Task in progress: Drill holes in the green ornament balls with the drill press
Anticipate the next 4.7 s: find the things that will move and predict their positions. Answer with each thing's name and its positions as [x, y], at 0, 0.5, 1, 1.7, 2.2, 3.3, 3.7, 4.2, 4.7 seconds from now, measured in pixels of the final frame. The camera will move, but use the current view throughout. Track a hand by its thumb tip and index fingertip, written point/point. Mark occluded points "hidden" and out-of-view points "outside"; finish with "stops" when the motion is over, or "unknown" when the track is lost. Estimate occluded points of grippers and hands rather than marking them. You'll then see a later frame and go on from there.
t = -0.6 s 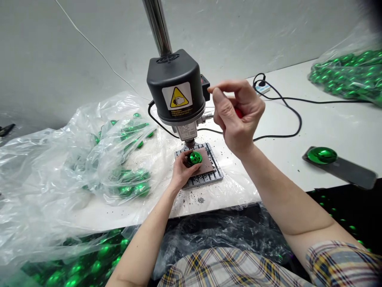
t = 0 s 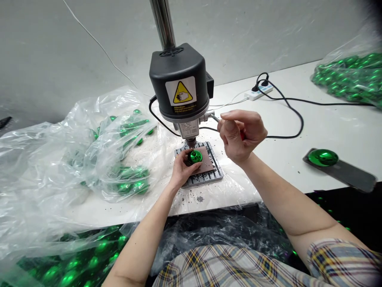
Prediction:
shiny green ornament ball: [196, 157] [195, 158] [197, 218] hidden hidden hidden hidden hidden hidden
shiny green ornament ball: hidden hidden hidden [141, 139] [143, 140] [193, 156] stops
drill press lever with red knob: [221, 122] [219, 108] [214, 109] [210, 105] [213, 106] [218, 105] [224, 112] [220, 122] [224, 115]
left hand: [203, 162]/[194, 151] [201, 163]/[192, 153] [199, 229]/[198, 212] [143, 141]/[144, 137] [149, 139]/[149, 138] [198, 160]/[190, 151] stops
right hand: [223, 126]/[229, 116] [215, 65]/[210, 69] [209, 50]/[205, 59] [207, 51]/[205, 61] [211, 55]/[206, 59] [219, 35]/[204, 59] [220, 87]/[211, 89] [224, 132]/[225, 122] [227, 102]/[218, 94]

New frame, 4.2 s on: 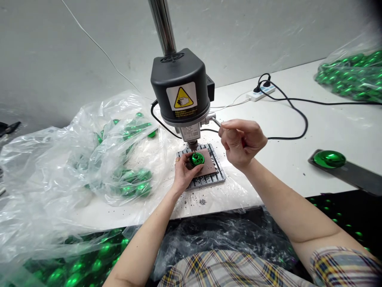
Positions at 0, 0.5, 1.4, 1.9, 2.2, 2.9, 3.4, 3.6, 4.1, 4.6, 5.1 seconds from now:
shiny green ornament ball: hidden hidden hidden [151, 140] [145, 149] [178, 170] [180, 163] [181, 164] [193, 158] [195, 158] [197, 159]
drill press lever with red knob: [221, 126] [225, 119] [211, 110] [211, 107] [213, 109] [216, 107] [216, 107] [216, 107] [217, 106] [217, 106] [217, 111]
left hand: [203, 165]/[194, 154] [203, 163]/[194, 154] [151, 150]/[157, 148] [156, 142]/[156, 138] [145, 138]/[148, 142] [173, 158]/[179, 163] [174, 157]/[179, 158] [181, 162]/[176, 157] [198, 159]/[187, 153] unknown
right hand: [225, 135]/[226, 126] [228, 106]/[219, 98] [207, 58]/[204, 71] [211, 56]/[206, 70] [211, 61]/[206, 72] [202, 44]/[202, 63] [202, 36]/[202, 62] [201, 40]/[203, 62] [204, 30]/[203, 61] [203, 42]/[203, 61] [212, 61]/[206, 70]

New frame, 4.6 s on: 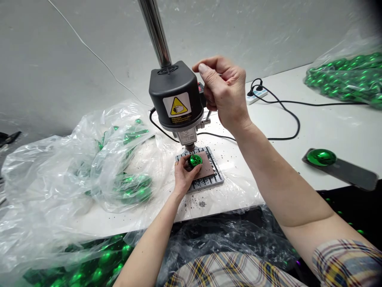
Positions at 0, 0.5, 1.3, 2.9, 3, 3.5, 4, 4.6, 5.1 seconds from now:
shiny green ornament ball: [193, 161] [195, 161] [191, 161] hidden [196, 162] [214, 220] hidden hidden hidden
shiny green ornament ball: hidden hidden hidden hidden hidden hidden hidden [152, 131] [153, 140]
drill press lever with red knob: [210, 112] [210, 117] [212, 117] [215, 129] [214, 132] [209, 114] [206, 114] [200, 110] [199, 108]
right hand: [193, 58]/[195, 73] [202, 75]/[198, 81] [198, 64]/[197, 79] [219, 137]/[219, 129] [215, 144]/[214, 139] [197, 63]/[196, 72] [196, 75]/[196, 77] stops

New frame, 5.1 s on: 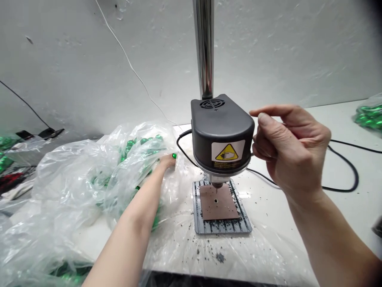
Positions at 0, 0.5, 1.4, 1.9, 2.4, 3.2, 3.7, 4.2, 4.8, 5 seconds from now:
shiny green ornament ball: [173, 157] [147, 180] [168, 200] [190, 204] [193, 208] [210, 196] [218, 196] stops
drill press lever with red knob: [254, 154] [256, 162] [256, 166] [257, 166] [262, 164] [264, 162] [264, 162] [268, 171] [271, 184] [268, 182]
left hand: [182, 156]/[179, 153] [159, 179]/[160, 179] [178, 205]/[167, 186] [176, 197]/[184, 192] [191, 203]/[192, 203] [216, 201]/[206, 187] [223, 203]/[216, 188] stops
right hand: [257, 119]/[254, 117] [256, 124]/[254, 121] [256, 131]/[257, 124] [259, 124]/[258, 123] [260, 116]/[257, 121] [267, 111]/[255, 117] [266, 110]/[255, 118] [277, 135]/[260, 130] [284, 185]/[282, 178] [277, 190]/[276, 179]

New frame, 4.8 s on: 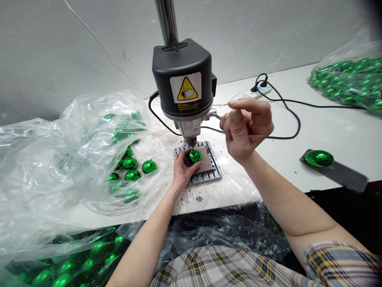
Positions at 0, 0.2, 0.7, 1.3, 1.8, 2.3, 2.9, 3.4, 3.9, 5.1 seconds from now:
shiny green ornament ball: [195, 156] [195, 156] [195, 156] [195, 220] hidden hidden hidden hidden hidden hidden
shiny green ornament ball: [149, 167] [149, 167] [149, 167] [149, 167] [149, 167] [149, 167] [151, 166] [185, 162] [186, 157] [188, 153]
drill press lever with red knob: [222, 119] [222, 120] [225, 116] [221, 98] [220, 94] [218, 100] [219, 100] [219, 99] [219, 98] [218, 96]
left hand: [200, 162]/[191, 150] [200, 162]/[191, 150] [200, 161]/[191, 150] [197, 226]/[197, 213] [199, 236]/[192, 221] [202, 246]/[202, 236] [153, 170]/[151, 159] [187, 161]/[182, 155] [190, 160]/[182, 151] [193, 157]/[185, 148]
right hand: [232, 117]/[229, 110] [229, 125]/[227, 115] [233, 105]/[226, 98] [214, 38]/[220, 60] [215, 39]/[211, 47] [207, 29]/[207, 48] [207, 37]/[206, 51] [209, 36]/[207, 48] [211, 32]/[208, 47] [208, 32]/[205, 46]

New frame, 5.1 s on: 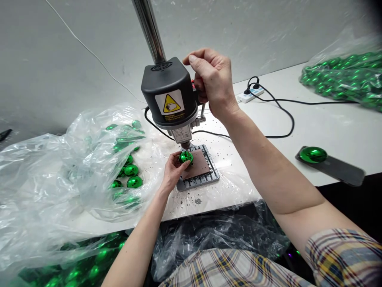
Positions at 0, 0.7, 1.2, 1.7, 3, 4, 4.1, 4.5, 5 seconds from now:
shiny green ornament ball: [186, 158] [190, 160] [193, 161] [193, 161] hidden hidden hidden hidden hidden
shiny green ornament ball: [135, 182] [135, 182] [135, 182] [135, 182] [135, 182] [176, 167] [175, 169] [178, 161] [186, 159]
drill press lever with red knob: [204, 105] [203, 106] [203, 126] [206, 132] [203, 110] stops
right hand: [187, 55]/[186, 66] [186, 55]/[187, 66] [214, 102]/[203, 121] [212, 137]/[203, 133] [198, 71]/[189, 74] [192, 61]/[190, 72] [191, 60]/[189, 72] [191, 61]/[190, 72] [194, 62]/[190, 73]

